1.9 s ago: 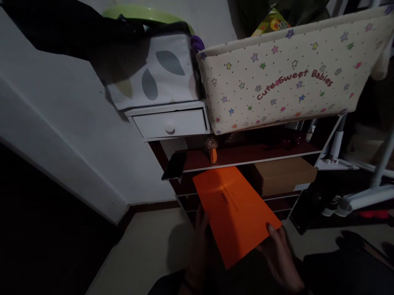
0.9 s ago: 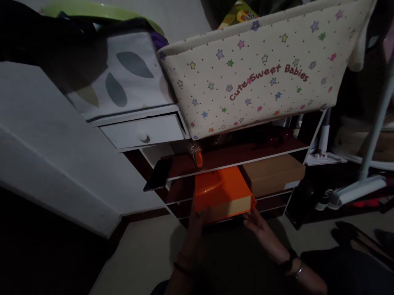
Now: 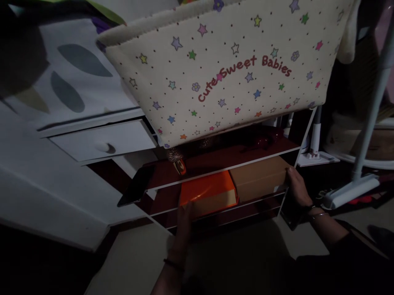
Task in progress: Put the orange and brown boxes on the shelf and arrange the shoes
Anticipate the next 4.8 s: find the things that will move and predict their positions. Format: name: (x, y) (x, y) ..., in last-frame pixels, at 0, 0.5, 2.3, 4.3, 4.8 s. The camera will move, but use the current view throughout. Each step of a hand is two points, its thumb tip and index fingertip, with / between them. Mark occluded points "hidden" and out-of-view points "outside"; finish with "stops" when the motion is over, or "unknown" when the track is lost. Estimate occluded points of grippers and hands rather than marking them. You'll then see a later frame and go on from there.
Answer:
glittery gold high-heeled shoe: (206, 143) (206, 143) hidden hidden (221, 149)
left hand: (191, 201)/(191, 205) (190, 200)/(190, 205) (187, 161)/(171, 154) unknown

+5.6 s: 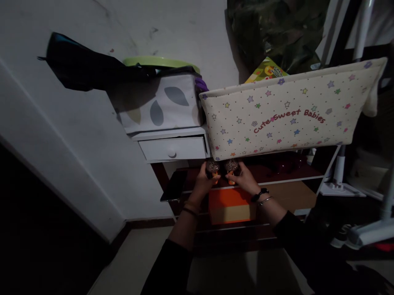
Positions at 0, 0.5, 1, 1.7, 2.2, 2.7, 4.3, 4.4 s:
dark red high-heeled shoe: (281, 168) (281, 168) (281, 168) (286, 162) (275, 158) (257, 162) hidden (254, 164)
dark red high-heeled shoe: (298, 163) (298, 163) (298, 163) (305, 160) (300, 157) (284, 160) (277, 162) (277, 162)
left hand: (220, 175)/(211, 160) (218, 174)/(210, 161) (223, 175)/(207, 162) (291, 173)/(282, 156) (282, 173)/(285, 160) (264, 165)/(256, 151) unknown

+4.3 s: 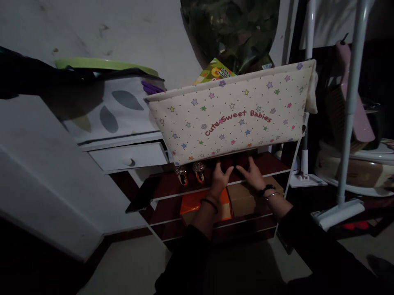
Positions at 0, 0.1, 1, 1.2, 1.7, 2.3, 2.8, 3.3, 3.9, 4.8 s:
right hand: (237, 165)/(244, 154) (236, 166)/(243, 154) (236, 167)/(244, 157) (243, 167)/(251, 160) (239, 217)/(240, 192) (270, 288)/(265, 209) (264, 261)/(256, 227) (239, 240)/(245, 250) (244, 176)/(232, 165) (237, 173)/(231, 158)

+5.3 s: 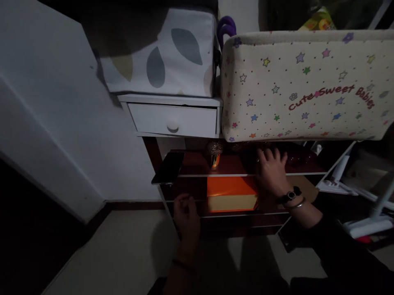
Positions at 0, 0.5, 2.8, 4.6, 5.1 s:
orange shoe box: (231, 193) (231, 193) (230, 191) (204, 194) (204, 194)
brown cardboard box: (295, 188) (295, 188) (286, 190) (294, 194) (294, 194)
glittery gold high-heeled shoe: (214, 153) (223, 151) (231, 147) stops
glittery gold high-heeled shoe: (241, 148) (260, 148) stops
right hand: (257, 164)/(253, 147) (235, 173)/(222, 158) (287, 200)/(281, 186) (289, 251)/(282, 234) (263, 279)/(267, 278)

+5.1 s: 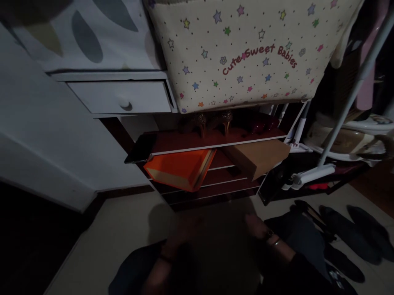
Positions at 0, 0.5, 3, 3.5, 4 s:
left hand: (211, 225)/(207, 222) (168, 213)/(189, 227) unknown
right hand: (231, 223)/(235, 222) (293, 191)/(273, 217) (287, 159)/(278, 151) (285, 159)/(277, 150) (277, 162)/(281, 150)

